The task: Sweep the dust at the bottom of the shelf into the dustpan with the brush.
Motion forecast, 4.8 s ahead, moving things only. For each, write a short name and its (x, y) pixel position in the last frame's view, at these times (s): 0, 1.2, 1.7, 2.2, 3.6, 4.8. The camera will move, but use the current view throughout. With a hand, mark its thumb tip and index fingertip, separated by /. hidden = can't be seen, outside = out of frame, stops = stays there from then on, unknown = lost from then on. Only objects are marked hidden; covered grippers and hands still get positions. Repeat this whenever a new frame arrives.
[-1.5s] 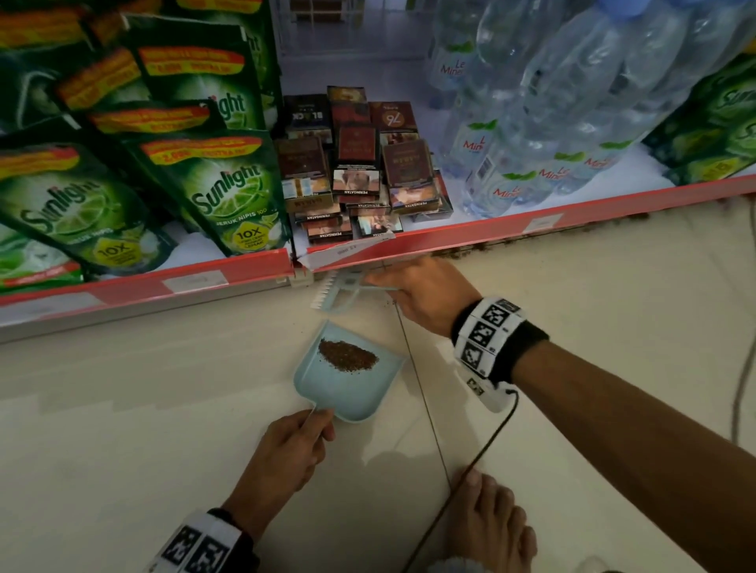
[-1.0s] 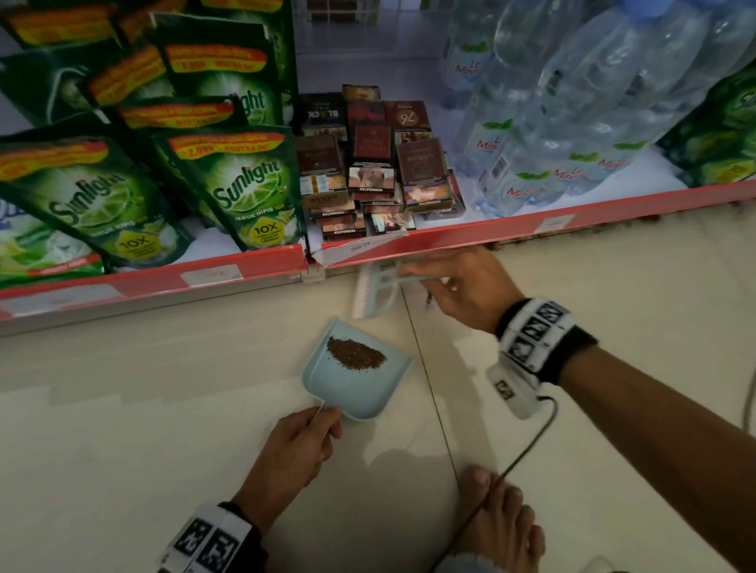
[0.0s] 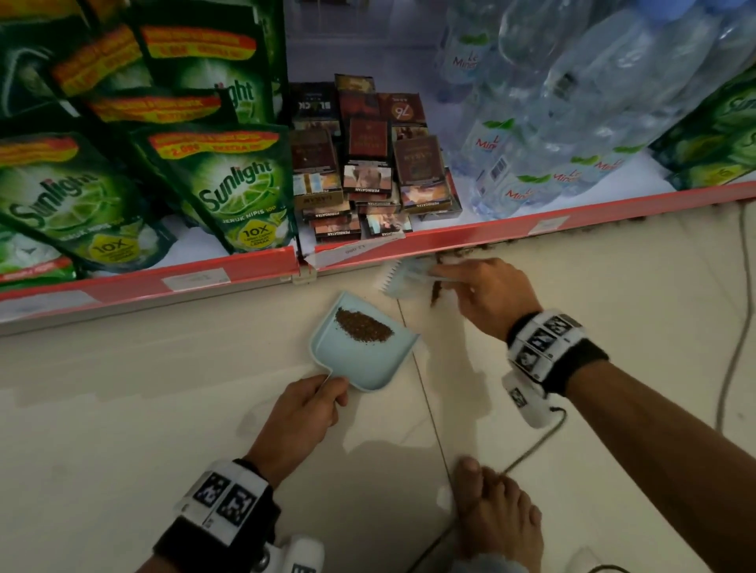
light blue dustpan: (361, 344) (404, 344) (430, 332) (423, 336) (397, 343) (366, 378)
small light blue hand brush: (410, 275) (476, 252) (546, 242) (545, 241) (500, 253) (460, 290)
left hand: (341, 375)/(339, 407) (386, 374)/(386, 408) (410, 362)/(409, 392) (403, 365)/(403, 397) (380, 374)/(380, 407) (350, 415)/(353, 452)
right hand: (456, 286)/(426, 267) (503, 275)/(484, 254) (553, 253)/(548, 251) (548, 245)/(543, 237) (520, 269)/(492, 241) (504, 289)/(475, 282)

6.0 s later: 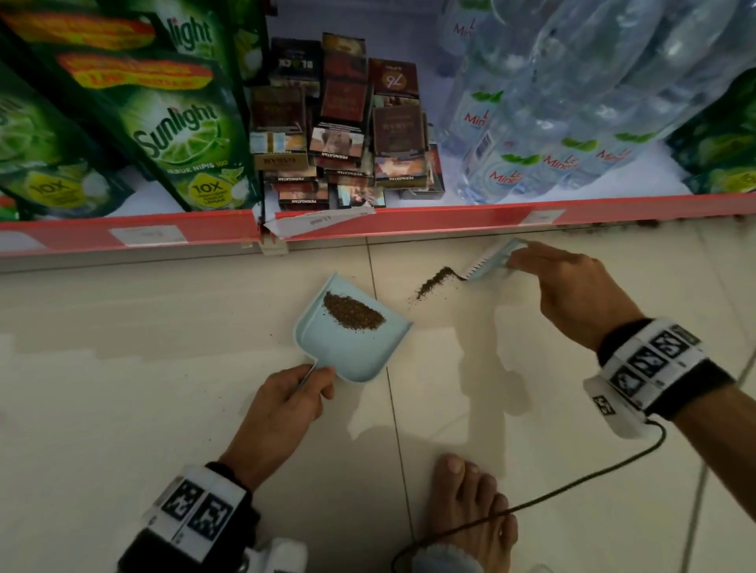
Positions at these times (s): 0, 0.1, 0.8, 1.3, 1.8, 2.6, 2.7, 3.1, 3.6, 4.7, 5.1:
light blue dustpan: (351, 331) (358, 333) (352, 341) (358, 349) (359, 343) (390, 328) (399, 320) (407, 323) (445, 312) (427, 327) (433, 304)
small light blue hand brush: (496, 260) (474, 248) (396, 265) (474, 267) (494, 272) (501, 258) (519, 255) (488, 276) (497, 257) (514, 260) (553, 266)
left hand: (328, 366)/(321, 403) (335, 366)/(327, 402) (326, 374)/(320, 410) (332, 383)/(323, 419) (332, 374)/(328, 412) (364, 361)/(361, 393) (374, 354)/(373, 387) (381, 350)/(377, 384) (417, 338)/(410, 369) (404, 362)/(406, 399) (410, 335)/(411, 365)
right hand: (556, 289)/(508, 263) (541, 279)/(498, 247) (465, 281)/(413, 261) (548, 281)/(495, 268) (547, 279)/(505, 268) (540, 278)/(515, 263) (563, 266)/(542, 256) (535, 279)/(516, 277) (545, 264)/(523, 258) (548, 261)/(533, 257) (589, 264)/(575, 263)

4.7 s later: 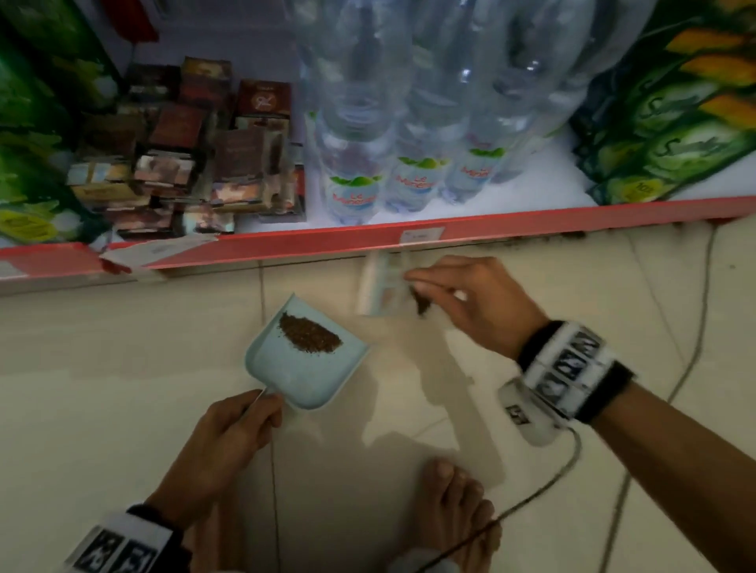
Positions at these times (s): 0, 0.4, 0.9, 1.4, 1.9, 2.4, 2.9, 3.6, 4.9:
light blue dustpan: (305, 354) (314, 330) (326, 325) (338, 331) (437, 324) (541, 290) (582, 267) (565, 271) (548, 279)
small light blue hand brush: (386, 282) (441, 286) (457, 276) (440, 295) (530, 265) (713, 244) (694, 231) (635, 243) (636, 258)
left hand: (275, 393)/(271, 433) (285, 363)/(281, 396) (297, 356)/(291, 391) (306, 364)/(301, 399) (410, 341)/(394, 371) (512, 302)/(499, 324) (553, 280)/(540, 301) (536, 284)/(524, 305) (518, 293)/(508, 314)
right hand: (419, 283)/(408, 279) (474, 284)/(465, 282) (492, 280)/(479, 278) (479, 291)/(467, 289) (561, 283)/(551, 268) (737, 248)/(730, 254) (696, 233)/(688, 247) (654, 254)/(641, 258) (664, 266)/(646, 263)

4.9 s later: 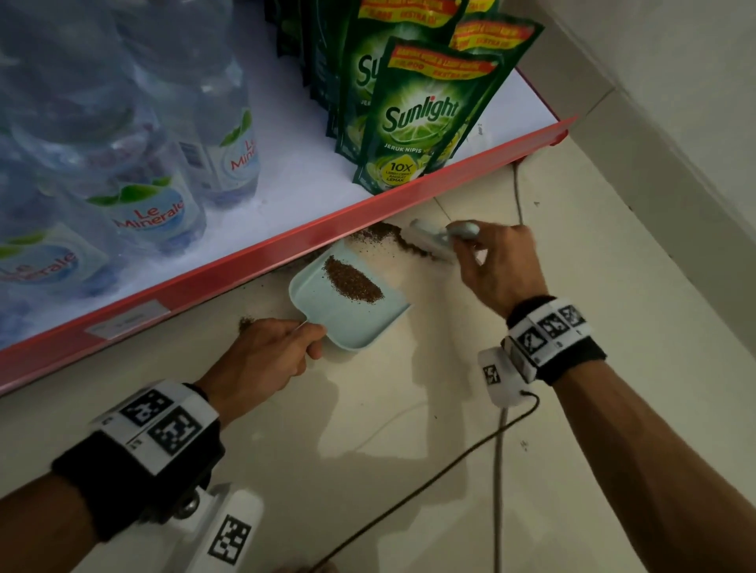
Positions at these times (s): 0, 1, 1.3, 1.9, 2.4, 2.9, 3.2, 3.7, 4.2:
light blue dustpan: (347, 297) (342, 303) (341, 304) (336, 310) (337, 303) (345, 288) (329, 286) (325, 304) (306, 327)
small light blue hand brush: (436, 236) (466, 202) (424, 225) (439, 236) (398, 262) (470, 186) (426, 222) (395, 226) (401, 223)
left hand: (321, 325)/(313, 358) (315, 331)/(307, 367) (315, 332)/(307, 367) (308, 339)/(300, 375) (311, 329)/(303, 365) (320, 314)/(314, 345) (304, 315)/(298, 342) (299, 331)/(294, 365) (279, 357)/(273, 395)
right hand: (461, 238)/(447, 239) (485, 215)/(469, 202) (446, 232)/(426, 217) (454, 250)/(439, 239) (424, 275)/(403, 257) (471, 194)/(466, 191) (447, 229)/(416, 208) (402, 229)/(378, 215) (404, 228)/(384, 213)

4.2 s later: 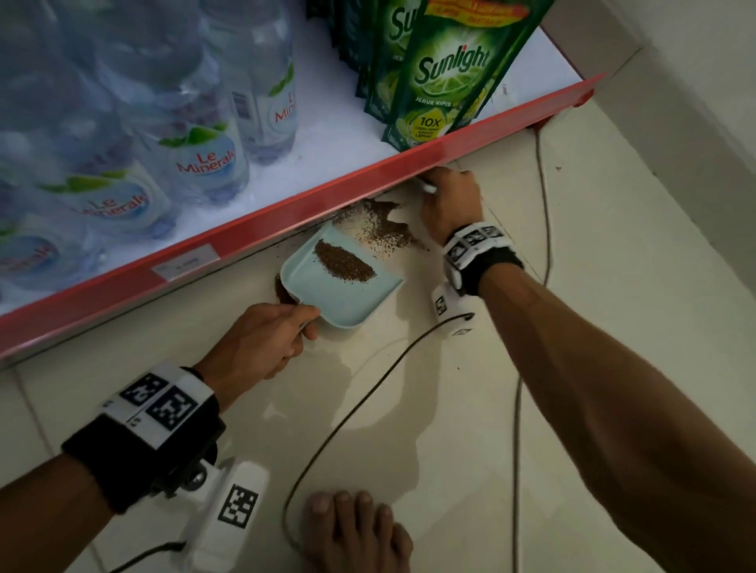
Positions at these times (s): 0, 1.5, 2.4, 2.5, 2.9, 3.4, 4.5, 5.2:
light blue dustpan: (339, 278) (284, 317) (278, 317) (277, 319) (288, 333) (270, 337) (222, 367) (199, 376)
small light blue hand brush: (425, 184) (429, 186) (376, 233) (429, 199) (361, 269) (408, 214) (381, 217) (296, 256)
left hand: (315, 306)/(311, 338) (260, 350)/(255, 391) (255, 349)/(250, 388) (253, 354)/(248, 391) (263, 365)/(256, 404) (247, 370)/(241, 412) (198, 405)/(193, 447) (176, 414)/(174, 460)
right hand: (428, 189)/(408, 175) (445, 190)/(421, 173) (407, 233)/(377, 221) (449, 207)/(431, 191) (386, 288)/(363, 265) (429, 230)/(410, 214) (390, 227)/(368, 201) (331, 265)/(294, 252)

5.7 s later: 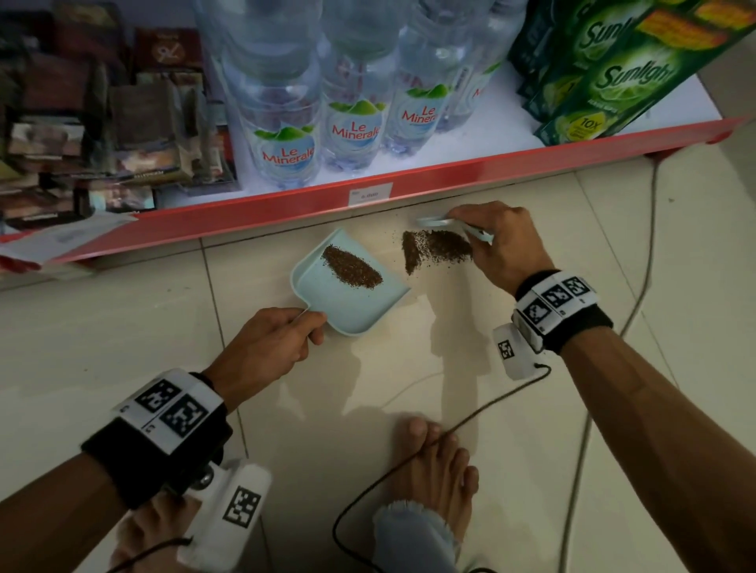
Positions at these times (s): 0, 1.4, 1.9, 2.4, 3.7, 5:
light blue dustpan: (347, 285) (338, 288) (336, 289) (317, 292) (296, 297) (350, 313)
small light blue hand brush: (448, 225) (451, 211) (402, 226) (394, 228) (347, 224) (459, 254)
left hand: (324, 311)/(318, 345) (313, 317)/(308, 350) (311, 320)/(306, 354) (292, 323)/(288, 360) (270, 328)/(265, 362) (324, 344)/(318, 381)
right hand: (475, 234)/(449, 215) (480, 231)/(459, 205) (435, 251)/(406, 228) (418, 240)/(397, 228) (379, 236)/(351, 217) (473, 273)/(460, 266)

